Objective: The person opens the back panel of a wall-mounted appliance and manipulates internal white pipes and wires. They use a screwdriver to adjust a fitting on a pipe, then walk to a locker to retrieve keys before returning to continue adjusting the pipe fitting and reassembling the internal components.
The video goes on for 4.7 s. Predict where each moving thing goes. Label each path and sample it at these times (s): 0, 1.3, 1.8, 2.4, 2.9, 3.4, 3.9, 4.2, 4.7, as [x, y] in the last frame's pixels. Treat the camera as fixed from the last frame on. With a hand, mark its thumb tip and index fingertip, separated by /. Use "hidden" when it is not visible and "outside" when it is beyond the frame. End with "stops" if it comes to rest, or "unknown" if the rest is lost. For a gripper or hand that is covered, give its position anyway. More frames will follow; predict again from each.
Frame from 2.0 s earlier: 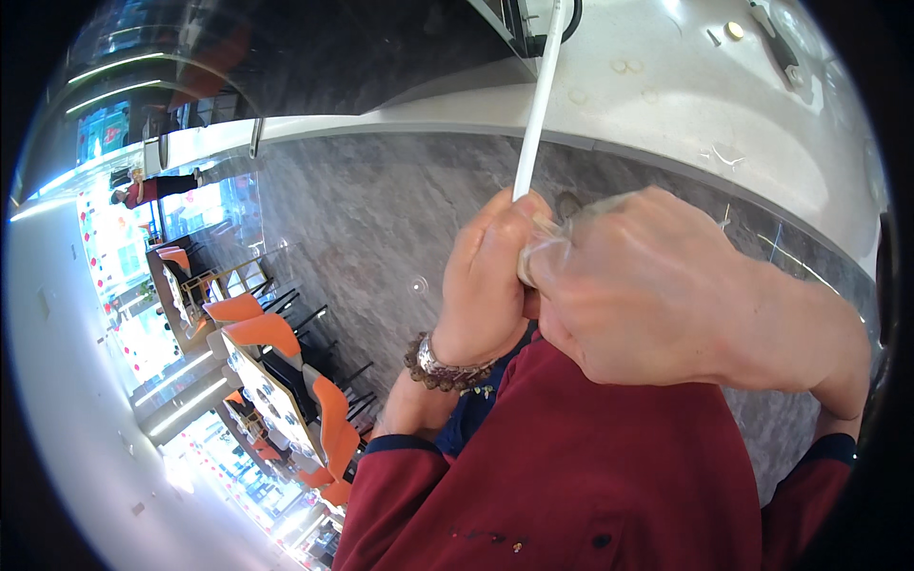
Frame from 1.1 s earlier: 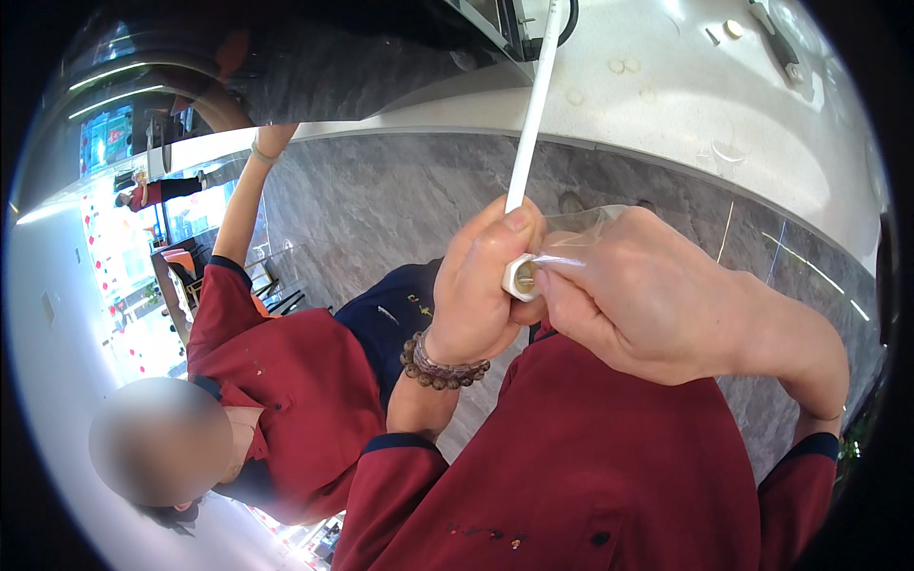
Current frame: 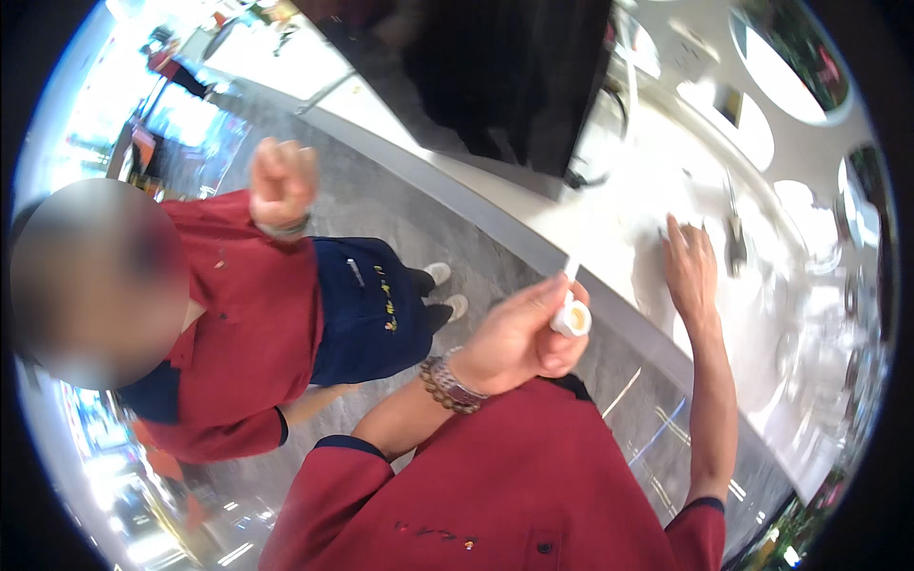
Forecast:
white pipe with elbow fitting: [577, 254] [563, 214] [584, 222] [644, 260] stops
bunch of keys with black loop and metal pick: [665, 234] [681, 263] stops
left hand: [553, 271]/[581, 313] [527, 329]/[527, 304] [531, 348]/[537, 326] [634, 396]/[650, 369] [637, 396]/[664, 368] [650, 389]/[673, 364] [644, 396]/[664, 368] [648, 387]/[666, 365] [646, 386]/[669, 359]
right hand: [672, 245]/[673, 217] [537, 309]/[528, 271] [552, 323]/[547, 291] [634, 376]/[640, 343] [643, 371]/[652, 343] [648, 367]/[659, 339] [643, 368]/[654, 342] [646, 367]/[658, 338] [649, 363]/[658, 337]

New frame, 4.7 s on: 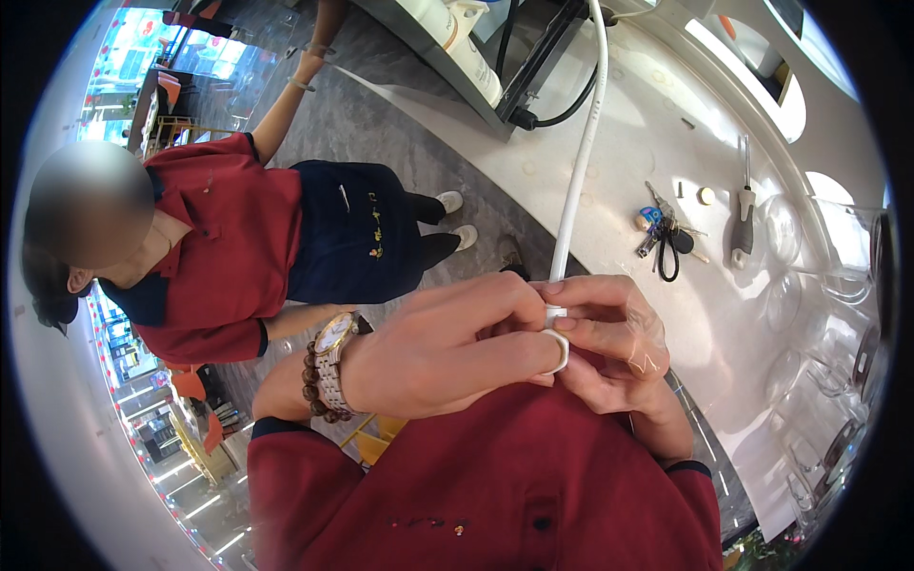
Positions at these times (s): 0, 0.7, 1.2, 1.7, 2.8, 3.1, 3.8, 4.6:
white pipe with elbow fitting: [567, 223] [569, 222] [560, 223] [564, 219] [589, 185] [598, 215] outside hidden
left hand: [534, 371]/[554, 351] [548, 367]/[567, 350] [551, 357]/[563, 336] [553, 354]/[576, 337] [591, 360]/[607, 327] [598, 369]/[609, 333] [439, 175]/[403, 115] [260, 70]/[258, 52]
right hand: [552, 344]/[556, 319] [562, 343]/[566, 319] [555, 341]/[565, 311] [560, 343]/[573, 307] [576, 318]/[598, 288] [580, 329]/[611, 305] [587, 69]/outside unknown

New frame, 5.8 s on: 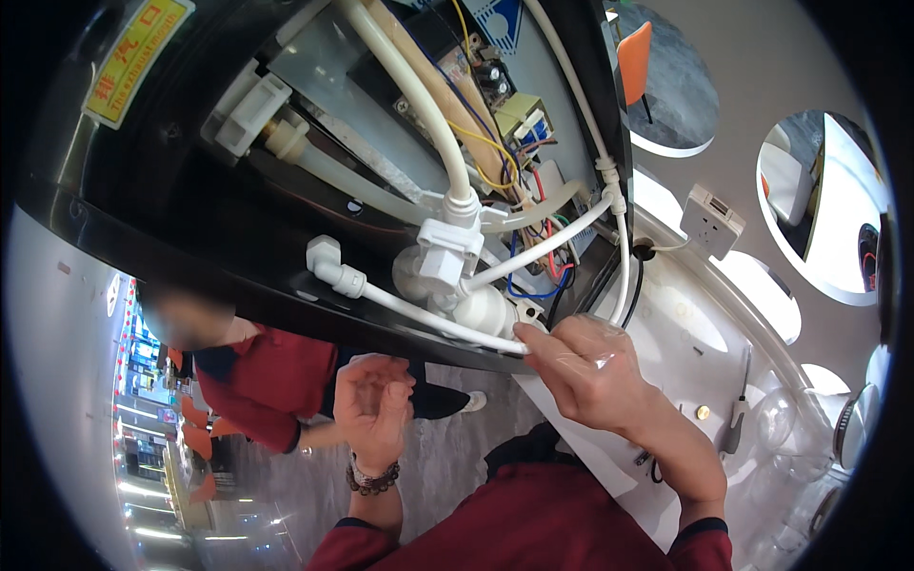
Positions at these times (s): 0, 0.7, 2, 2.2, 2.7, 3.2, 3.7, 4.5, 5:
white pipe with elbow fitting: [464, 333] [540, 354] [558, 321] [536, 295] [533, 301] [518, 286] [507, 285] [532, 353] [450, 308]
left hand: [402, 384]/[382, 361] [539, 396]/[528, 339] [566, 327]/[577, 325] [582, 332]/[580, 316] [567, 392]/[564, 365] [484, 334]/[459, 329] [494, 309]/[467, 332] [459, 409]/[440, 413] [477, 387]/[459, 346]
right hand: [537, 363]/[527, 336] [599, 369]/[577, 337] [588, 355]/[587, 317] [541, 312]/[551, 259] [517, 310]/[524, 277] [506, 300]/[506, 270] [511, 304]/[507, 275] [528, 364]/[527, 332] [461, 327]/[459, 295]

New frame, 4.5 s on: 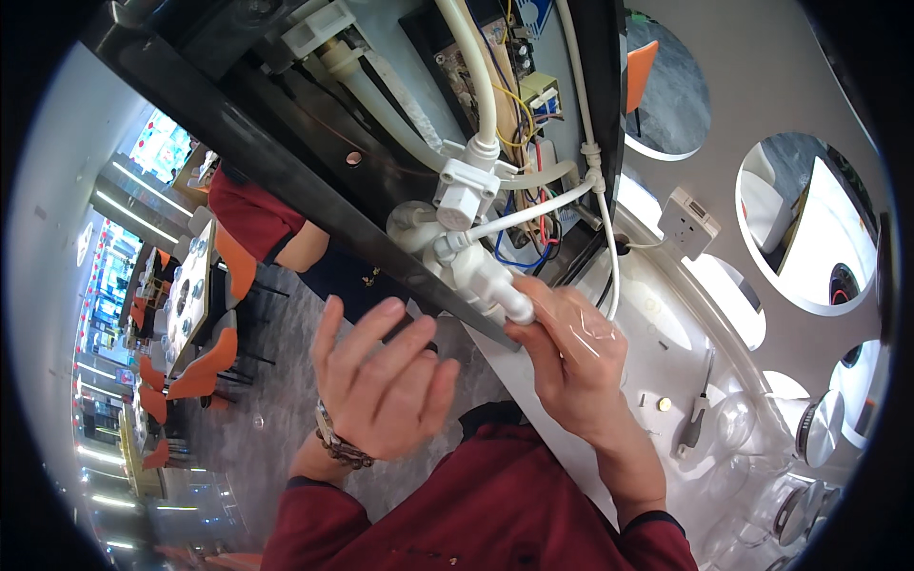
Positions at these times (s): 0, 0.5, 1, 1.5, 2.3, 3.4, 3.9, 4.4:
white pipe with elbow fitting: [520, 308] [444, 257] [493, 302] [439, 253] [549, 347] [547, 283] [554, 272] [542, 281]
left hand: [442, 360]/[423, 362] [466, 334]/[454, 289] [466, 327]/[457, 288] [356, 268]/[326, 229] [451, 397]/[460, 377] [498, 289]/[468, 266] [499, 261]/[480, 287] [486, 309]/[457, 312]
right hand: [513, 321]/[518, 285] [451, 278]/[454, 245] [507, 321]/[503, 293] [490, 295]/[463, 249] [580, 363]/[575, 314] [594, 318]/[572, 276] [598, 300]/[572, 268] [587, 306]/[566, 277]

